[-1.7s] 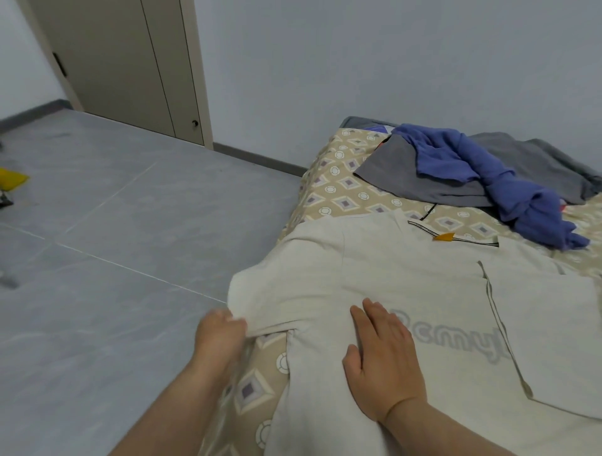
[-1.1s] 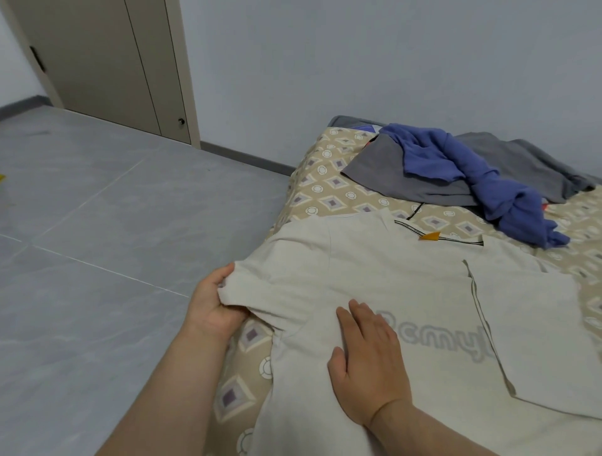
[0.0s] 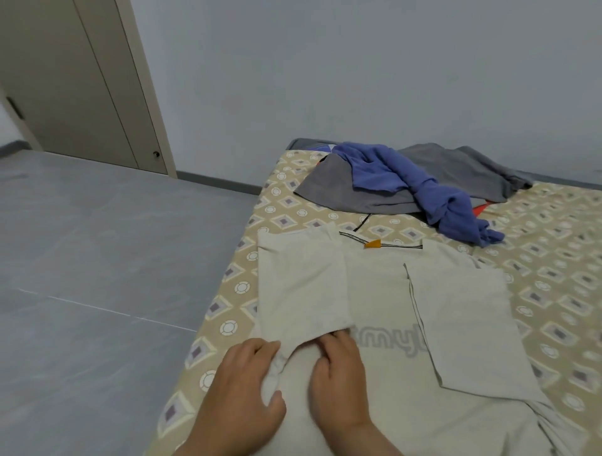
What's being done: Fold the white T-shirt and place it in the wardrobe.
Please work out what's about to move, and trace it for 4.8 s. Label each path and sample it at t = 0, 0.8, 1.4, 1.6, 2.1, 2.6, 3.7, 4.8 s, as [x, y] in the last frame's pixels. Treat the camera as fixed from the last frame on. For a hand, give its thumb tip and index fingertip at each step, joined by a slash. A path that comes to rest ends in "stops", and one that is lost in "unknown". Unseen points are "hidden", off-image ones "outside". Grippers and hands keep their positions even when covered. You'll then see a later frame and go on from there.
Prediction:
white T-shirt: [390, 386] [379, 363] [375, 365] [380, 368] [399, 370] [397, 369] outside outside
left hand: [281, 390]/[282, 347] [265, 261]/[259, 259] [268, 236]/[258, 230] [314, 299]/[304, 266] [315, 241]/[320, 242] [303, 246]/[305, 234] outside unknown
right hand: [325, 355]/[309, 329] [324, 331]/[325, 318] [326, 321]/[320, 292] [326, 328]/[326, 299] [340, 338]/[347, 316] [326, 330]/[333, 315] outside unknown

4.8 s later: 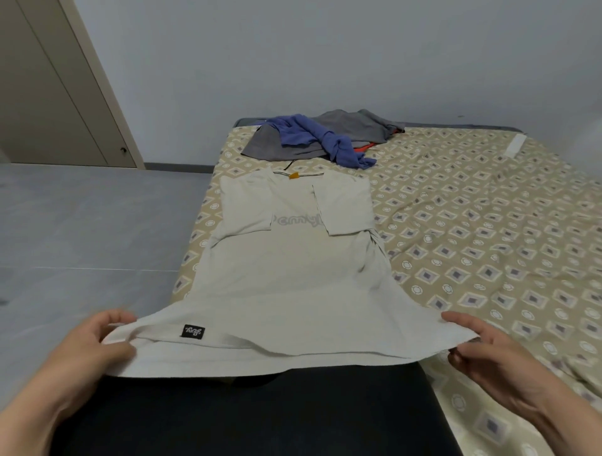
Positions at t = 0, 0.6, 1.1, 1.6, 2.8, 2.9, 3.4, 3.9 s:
white T-shirt: [293, 273] [295, 276] [299, 273] [297, 235] [294, 211] [293, 206] [292, 211] [291, 206]
left hand: [131, 358]/[136, 327] [82, 355]/[108, 349] unknown
right hand: [455, 355]/[436, 321] [487, 323]/[475, 310] [489, 295]/[480, 296] [451, 222]/[449, 221] [361, 161]/[360, 156] [345, 171]/[347, 161] [383, 237]/[383, 238] [371, 234]/[373, 234]

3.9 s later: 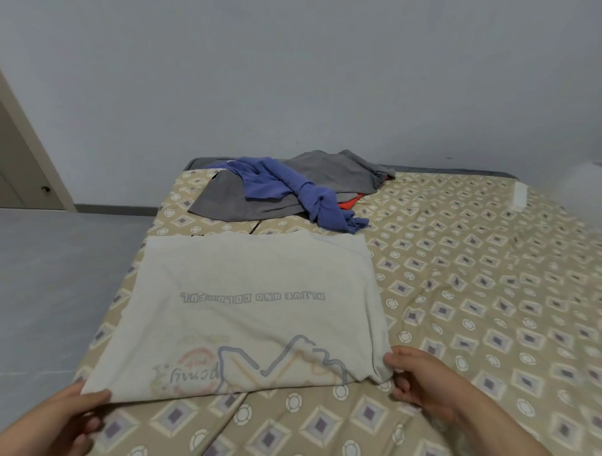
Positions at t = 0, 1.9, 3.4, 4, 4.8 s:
white T-shirt: [252, 315] [244, 437] [248, 373] [250, 367] [252, 361]
left hand: [114, 402]/[114, 398] outside [130, 311]/[118, 328] [115, 293]/[101, 307] [126, 294]/[136, 294]
right hand: [380, 362]/[382, 362] [564, 330]/[532, 314] [337, 289]/[343, 294] [333, 270]/[335, 275] [345, 278]/[339, 280]

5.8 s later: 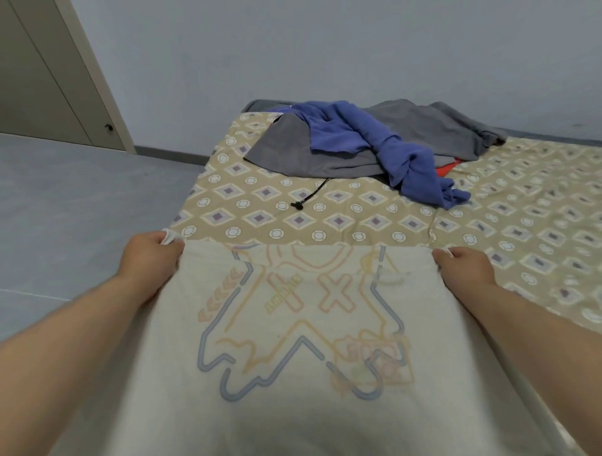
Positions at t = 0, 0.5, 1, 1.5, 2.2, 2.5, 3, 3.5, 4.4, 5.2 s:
white T-shirt: [306, 353] [298, 379] [301, 404] [302, 410] [303, 428] [302, 403] [305, 391] [307, 382] [312, 388] [199, 422]
left hand: [178, 244]/[175, 256] [160, 292]/[150, 299] [106, 398]/[87, 394] outside outside/[232, 406] outside/[191, 394] [216, 314]/[176, 282] [239, 266]/[210, 234] [229, 342]/[217, 299] [157, 430]/[186, 405]
right hand: [437, 252]/[441, 271] [455, 286]/[453, 297] [499, 409]/[512, 418] outside outside/[419, 417] [478, 455]/[495, 403] [427, 341]/[436, 309] [416, 282]/[436, 262] [457, 349]/[470, 317] outside/[213, 350]

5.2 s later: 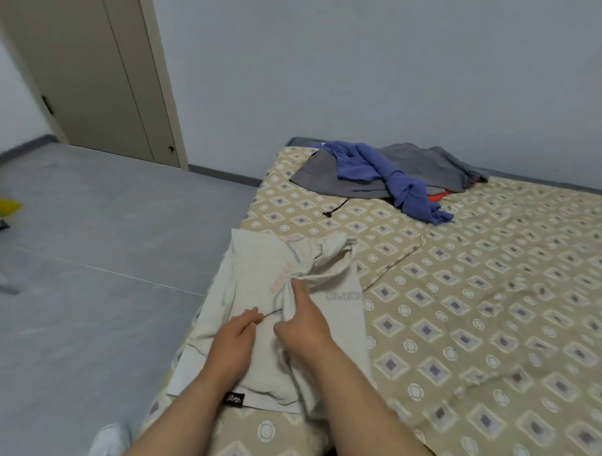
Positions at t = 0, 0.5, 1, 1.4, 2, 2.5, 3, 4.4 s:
white T-shirt: [277, 320] [290, 304] [282, 311] [284, 314] [268, 306] [265, 313] [264, 312] [233, 380]
left hand: [251, 326]/[266, 315] [269, 257]/[262, 270] [277, 261]/[272, 262] [269, 265]/[267, 263] [216, 278]/[217, 299] [203, 314]/[189, 327] [206, 353]/[194, 380] [113, 391]/[134, 366]
right hand: [282, 327]/[287, 282] [264, 328]/[276, 306] [243, 327]/[252, 288] [246, 335]/[244, 288] [240, 314]/[234, 304] [262, 312]/[254, 306] [308, 341]/[306, 338] [336, 394]/[318, 375]

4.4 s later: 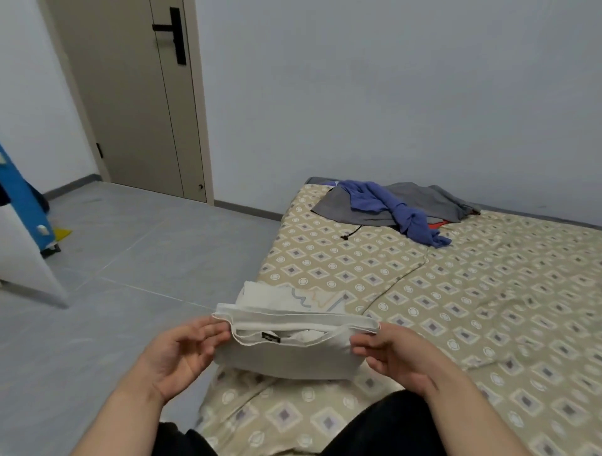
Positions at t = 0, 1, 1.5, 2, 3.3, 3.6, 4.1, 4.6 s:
white T-shirt: [293, 337] [294, 338] [301, 337] [295, 332] [289, 325] stops
left hand: [218, 334]/[225, 324] [276, 300]/[267, 302] [289, 302]/[285, 298] [264, 303]/[264, 294] [236, 292]/[233, 306] [218, 331]/[223, 331] [234, 351]/[236, 337] [246, 333]/[249, 346]
right hand: [366, 350]/[352, 339] [354, 328]/[347, 333] [363, 321]/[358, 334] [349, 313]/[349, 325] [340, 285]/[338, 308] [348, 320]/[349, 319] [352, 362]/[340, 349] [340, 357]/[336, 353]

